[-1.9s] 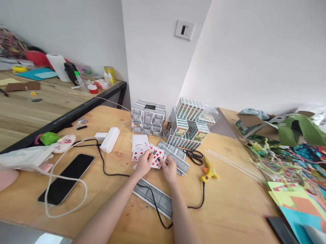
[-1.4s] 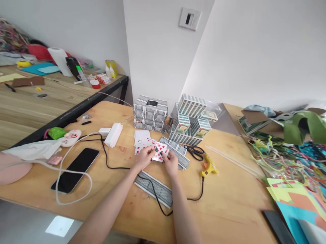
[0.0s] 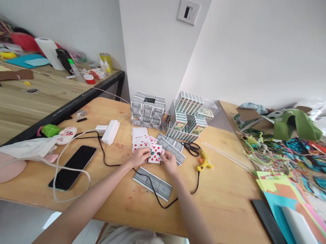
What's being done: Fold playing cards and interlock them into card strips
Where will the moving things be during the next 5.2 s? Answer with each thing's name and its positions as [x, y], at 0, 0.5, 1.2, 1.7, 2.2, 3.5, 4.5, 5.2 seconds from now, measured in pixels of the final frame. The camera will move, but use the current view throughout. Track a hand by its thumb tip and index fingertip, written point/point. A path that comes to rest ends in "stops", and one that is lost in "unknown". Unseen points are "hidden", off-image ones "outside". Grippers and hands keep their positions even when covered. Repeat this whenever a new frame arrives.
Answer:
red hearts playing card: [155, 154] [158, 156] [160, 156] [158, 155] [157, 152] [158, 150] stops
right hand: [160, 154]/[161, 158] [164, 157]/[162, 157] [165, 158]/[164, 157] [164, 157]/[162, 156] [163, 153]/[161, 153] [163, 150]/[163, 152] [163, 150]/[162, 150] [163, 149]/[160, 150]

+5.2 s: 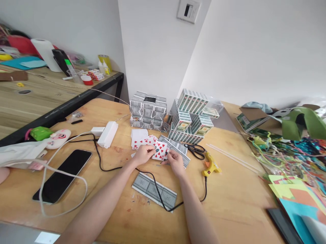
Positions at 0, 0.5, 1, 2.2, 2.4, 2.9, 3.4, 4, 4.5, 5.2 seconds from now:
red hearts playing card: [160, 150] [164, 151] [163, 152] [164, 151] [163, 151] [161, 152] [162, 154] [161, 155] [162, 157] [162, 158]
left hand: [156, 151]/[151, 157] [159, 156]/[157, 163] [157, 155]/[155, 160] [160, 157]/[157, 162] [159, 156]/[156, 161] [157, 154]/[154, 159] [159, 156]/[154, 163] [159, 156]/[155, 162] [160, 156]/[161, 154] [158, 155]/[161, 152]
right hand: [166, 153]/[163, 153] [167, 154]/[165, 157] [168, 153]/[166, 152] [169, 154]/[168, 153] [169, 154]/[168, 153] [169, 153]/[164, 159] [168, 153]/[166, 163] [167, 153]/[164, 150] [168, 154]/[166, 154] [167, 155]/[166, 153]

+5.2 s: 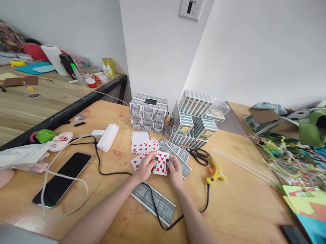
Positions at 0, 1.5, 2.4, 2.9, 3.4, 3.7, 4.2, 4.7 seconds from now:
red hearts playing card: [161, 163] [161, 158] [161, 152] [162, 153] [161, 154] [161, 156] [161, 157] [162, 160]
left hand: [158, 160]/[161, 157] [157, 155]/[159, 149] [157, 149]/[159, 142] [158, 150]/[159, 143] [157, 151]/[159, 143] [157, 151]/[159, 147] [157, 151]/[158, 149] [159, 154]/[162, 151]
right hand: [167, 160]/[166, 158] [167, 157]/[169, 153] [167, 150]/[169, 145] [168, 152]/[170, 145] [167, 153]/[169, 148] [167, 153]/[169, 150] [167, 153]/[166, 150] [168, 155]/[167, 154]

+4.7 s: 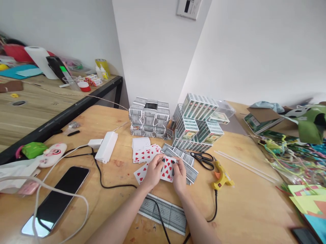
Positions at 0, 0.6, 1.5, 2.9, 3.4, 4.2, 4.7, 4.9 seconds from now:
red hearts playing card: [168, 169] [167, 170] [166, 167] [162, 162] [160, 162] [164, 158] [164, 160] [167, 164]
left hand: [164, 163]/[166, 159] [163, 163]/[165, 160] [162, 161]/[164, 157] [156, 155]/[161, 152] [164, 159]/[162, 157] unknown
right hand: [174, 163]/[172, 161] [173, 166]/[170, 160] [172, 163]/[172, 161] [170, 160]/[170, 162] [164, 164]/[167, 165] [170, 161]/[171, 160] [167, 163]/[167, 165] [172, 160]/[170, 157]

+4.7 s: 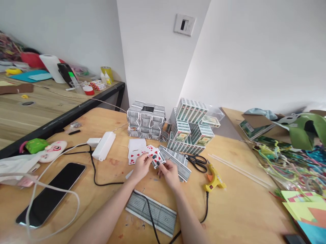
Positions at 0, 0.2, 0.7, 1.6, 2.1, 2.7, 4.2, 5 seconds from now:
red hearts playing card: [157, 159] [160, 164] [158, 165] [156, 166] [153, 169] [154, 162] [159, 159] [156, 160]
left hand: [154, 157]/[152, 162] [157, 161]/[155, 165] [154, 161]/[157, 160] [153, 162]/[155, 163] [151, 163]/[151, 168] [157, 160]/[157, 161] [154, 160]/[157, 152] [151, 158]/[153, 154]
right hand: [160, 162]/[160, 165] [165, 159]/[163, 158] [163, 161]/[163, 161] [161, 163]/[161, 163] [160, 162]/[159, 165] [159, 162]/[160, 165] [162, 163]/[165, 155] [160, 162]/[157, 162]

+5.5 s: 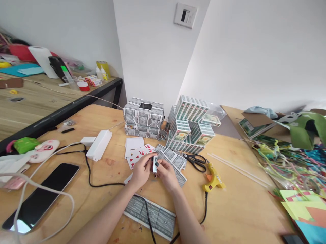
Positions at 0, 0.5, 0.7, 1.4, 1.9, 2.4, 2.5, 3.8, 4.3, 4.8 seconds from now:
red hearts playing card: [155, 165] [159, 159] [163, 156] [163, 159] [159, 161] [156, 161] [156, 161] [160, 161] stops
left hand: [151, 160]/[157, 155] [148, 159]/[150, 154] [148, 157]/[147, 152] [156, 165]/[154, 165] [154, 169]/[154, 171] [155, 170]/[154, 173] [155, 170]/[155, 174] [157, 163]/[154, 165] [156, 166]/[155, 166] [155, 167]/[157, 168]
right hand: [157, 164]/[156, 165] [164, 160]/[163, 164] [169, 159]/[167, 161] [169, 160]/[167, 156] [165, 161]/[164, 155] [159, 162]/[160, 154] [159, 162]/[159, 155] [157, 168]/[163, 157] [160, 164]/[163, 152] [165, 159]/[161, 155]

